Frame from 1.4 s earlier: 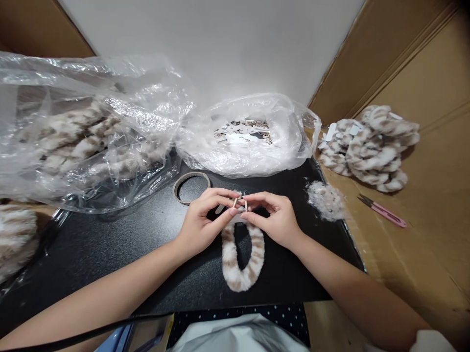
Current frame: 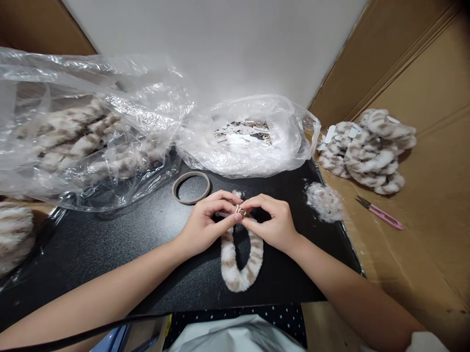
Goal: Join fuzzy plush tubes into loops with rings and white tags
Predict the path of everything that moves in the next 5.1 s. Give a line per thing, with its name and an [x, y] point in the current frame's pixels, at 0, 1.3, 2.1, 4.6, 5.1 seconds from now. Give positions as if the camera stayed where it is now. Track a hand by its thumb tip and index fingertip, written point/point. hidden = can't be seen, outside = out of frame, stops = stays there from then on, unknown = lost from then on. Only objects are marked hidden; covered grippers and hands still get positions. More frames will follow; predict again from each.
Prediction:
fuzzy striped plush loop with ring and white tag: [240, 279] [239, 279] [240, 279] hidden [238, 245]
left hand: [241, 216]/[242, 218] [239, 209]/[241, 215] [238, 210]/[239, 222] outside [330, 288]/[366, 279]
right hand: [239, 215]/[240, 213] [236, 219]/[234, 210] [232, 228]/[242, 225] unknown

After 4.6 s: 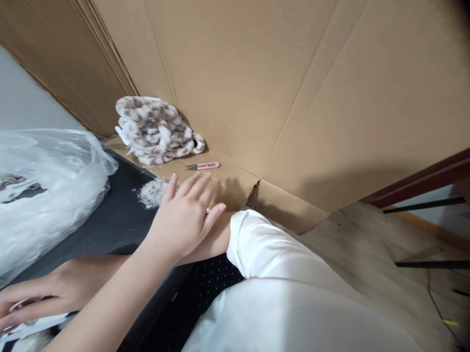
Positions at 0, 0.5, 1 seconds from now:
left hand: [236, 213]/[233, 190] [190, 259]/[200, 228] [78, 272]/[64, 244]

